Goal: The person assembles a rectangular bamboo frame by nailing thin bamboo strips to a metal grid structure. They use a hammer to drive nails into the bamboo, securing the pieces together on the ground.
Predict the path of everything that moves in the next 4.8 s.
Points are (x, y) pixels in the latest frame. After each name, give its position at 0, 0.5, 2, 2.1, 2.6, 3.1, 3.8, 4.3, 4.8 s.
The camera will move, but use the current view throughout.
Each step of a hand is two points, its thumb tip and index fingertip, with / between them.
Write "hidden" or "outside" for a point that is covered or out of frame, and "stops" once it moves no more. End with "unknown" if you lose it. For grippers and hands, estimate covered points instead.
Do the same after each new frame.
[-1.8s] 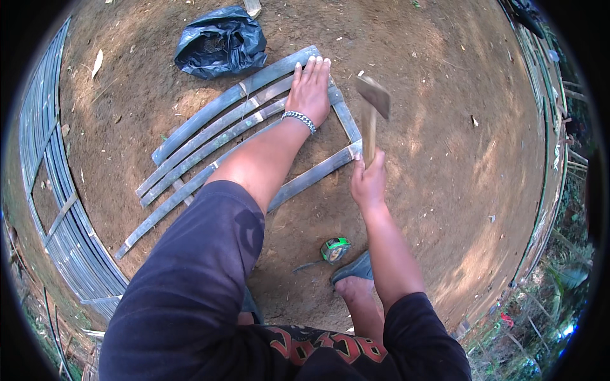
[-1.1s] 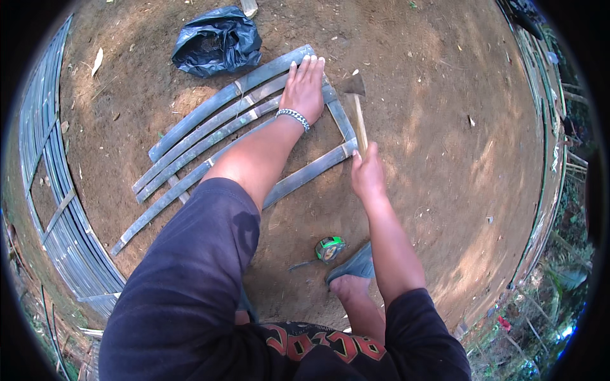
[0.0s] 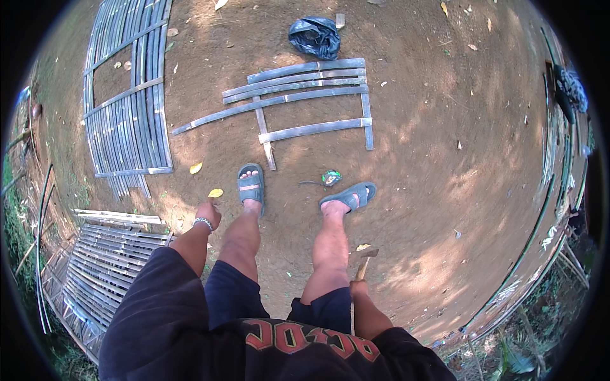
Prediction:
hatchet with wooden handle: (363, 268) (382, 208) (270, 174) (270, 160) (302, 155) (335, 123) (335, 117) stops
left hand: (218, 210)/(218, 202) (221, 219)/(223, 213) (154, 189)/(153, 182) (159, 183)/(159, 177) (170, 176)/(169, 170) (227, 101)/(228, 91) (250, 101)/(247, 95) (245, 93)/(243, 87) (245, 94)/(244, 88)
right hand: (351, 281)/(356, 281) (371, 236)/(381, 233) (258, 187)/(267, 185) (259, 179)/(268, 179) (285, 167)/(295, 170) (317, 122)/(324, 129) (317, 118)/(327, 124) stops

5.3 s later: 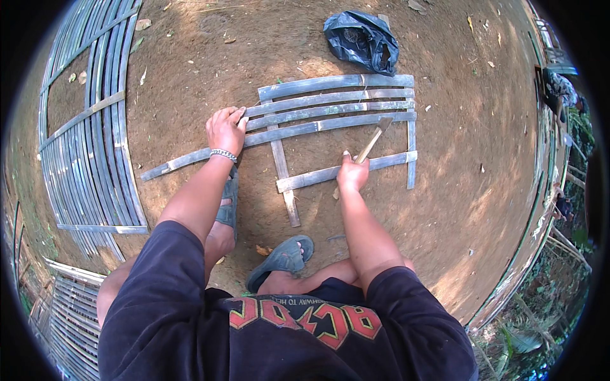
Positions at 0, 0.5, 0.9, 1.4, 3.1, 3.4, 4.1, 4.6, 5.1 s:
small metal nail: hidden hidden hidden hidden (257, 106) (263, 104) (265, 105) (267, 105) (270, 106)
left hand: (245, 119)/(242, 110) (243, 120)/(241, 109) (242, 120)/(240, 110) (274, 99)/(273, 90) (254, 114)/(253, 108) (261, 108)/(260, 103) (262, 108)/(261, 106) (266, 110)/(263, 107) (270, 109)/(267, 109)

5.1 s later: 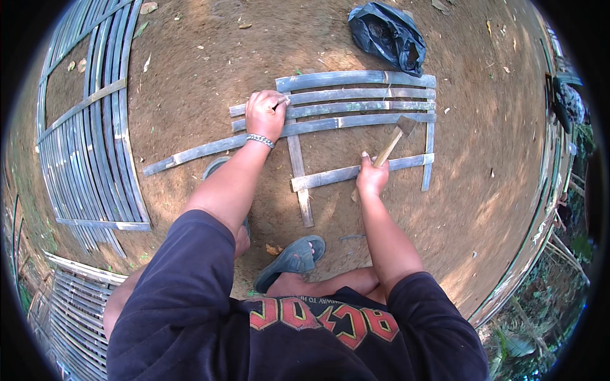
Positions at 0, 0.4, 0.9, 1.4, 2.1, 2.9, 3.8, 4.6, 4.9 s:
hatchet with wooden handle: (389, 148) (339, 134) (306, 123) (315, 118) (324, 125) (315, 123) (320, 129) (374, 142) (374, 142)
left hand: (286, 101)/(284, 101) (286, 101)/(284, 103) (287, 103)/(285, 103) (287, 103)/(286, 102) (283, 103)/(284, 98) (277, 104)/(277, 94) (275, 105)/(275, 93) (368, 28)/(365, 24) (361, 27)/(357, 25)
right hand: (363, 154)/(372, 160) (334, 162)/(341, 148) (313, 151)/(317, 128) (316, 151)/(322, 127) (318, 150)/(326, 126) (317, 151)/(324, 128) (321, 157)/(328, 148) (354, 149)/(357, 151) (355, 149)/(357, 153)

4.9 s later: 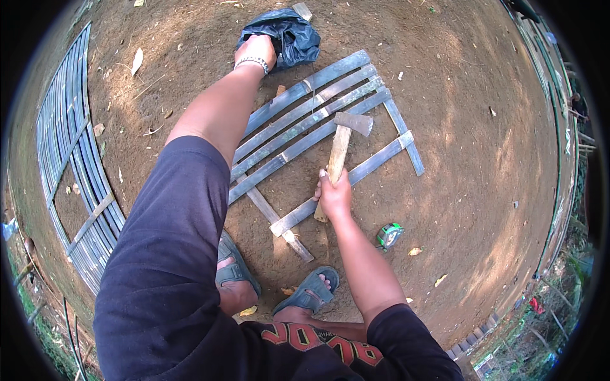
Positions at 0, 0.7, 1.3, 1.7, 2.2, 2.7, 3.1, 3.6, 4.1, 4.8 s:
hatchet with wooden handle: (338, 152) (341, 149) (338, 150) (342, 149) (343, 147) (343, 147) (341, 146) (342, 146) (340, 147) (322, 155)
small metal nail: hidden hidden (243, 48) (228, 171) (235, 174) (240, 167) stops
left hand: (265, 48)/(264, 48) (257, 52)/(259, 54) (239, 53)/(241, 48) (227, 171)/(224, 170) (235, 177)/(233, 178) (240, 171)/(237, 171) stops
right hand: (320, 170)/(327, 172) (322, 169)/(328, 167) (320, 170)/(328, 167) (323, 167)/(332, 165) (325, 166)/(333, 164) (325, 166)/(333, 164) (325, 166)/(333, 165) (325, 166)/(333, 164) (325, 166)/(333, 165) (314, 183)/(320, 177)

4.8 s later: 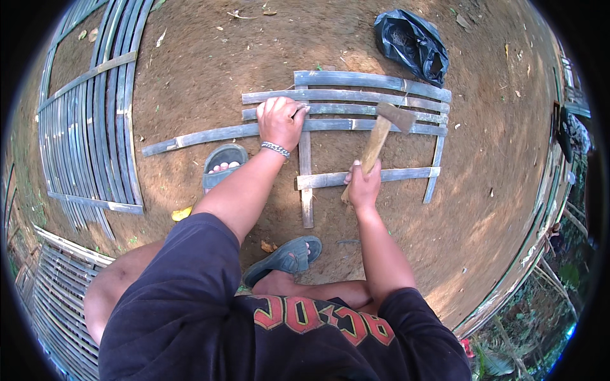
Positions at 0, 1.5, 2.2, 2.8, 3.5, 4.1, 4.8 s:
hatchet with wooden handle: (376, 143) (324, 135) (339, 136) (326, 133) (328, 136) (349, 137) (383, 152)
left hand: (306, 110)/(302, 108) (305, 111)/(300, 110) (295, 112)/(295, 94) unknown
right hand: (355, 161)/(360, 159) (330, 166)/(337, 142) (335, 167)/(346, 146) (329, 165)/(337, 141) (331, 163)/(337, 143) (344, 165)/(353, 152) (363, 158)/(365, 161)

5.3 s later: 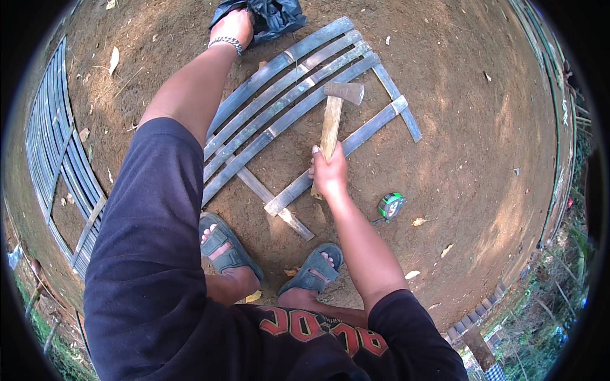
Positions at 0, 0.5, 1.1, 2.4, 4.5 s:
hatchet with wooden handle: (331, 124) (332, 125) (326, 123) (257, 103) (258, 104)
small metal nail: hidden (199, 102) (224, 165) (221, 166) (239, 162)
left hand: (246, 21)/(245, 20) (203, 103)/(198, 101) (224, 168)/(220, 166) (223, 171)/(216, 166) (240, 165)/(236, 166)
right hand: (314, 147)/(321, 149) (314, 147)/(322, 147) (314, 147)/(322, 145) (256, 143)/(272, 115) (256, 142)/(274, 113)

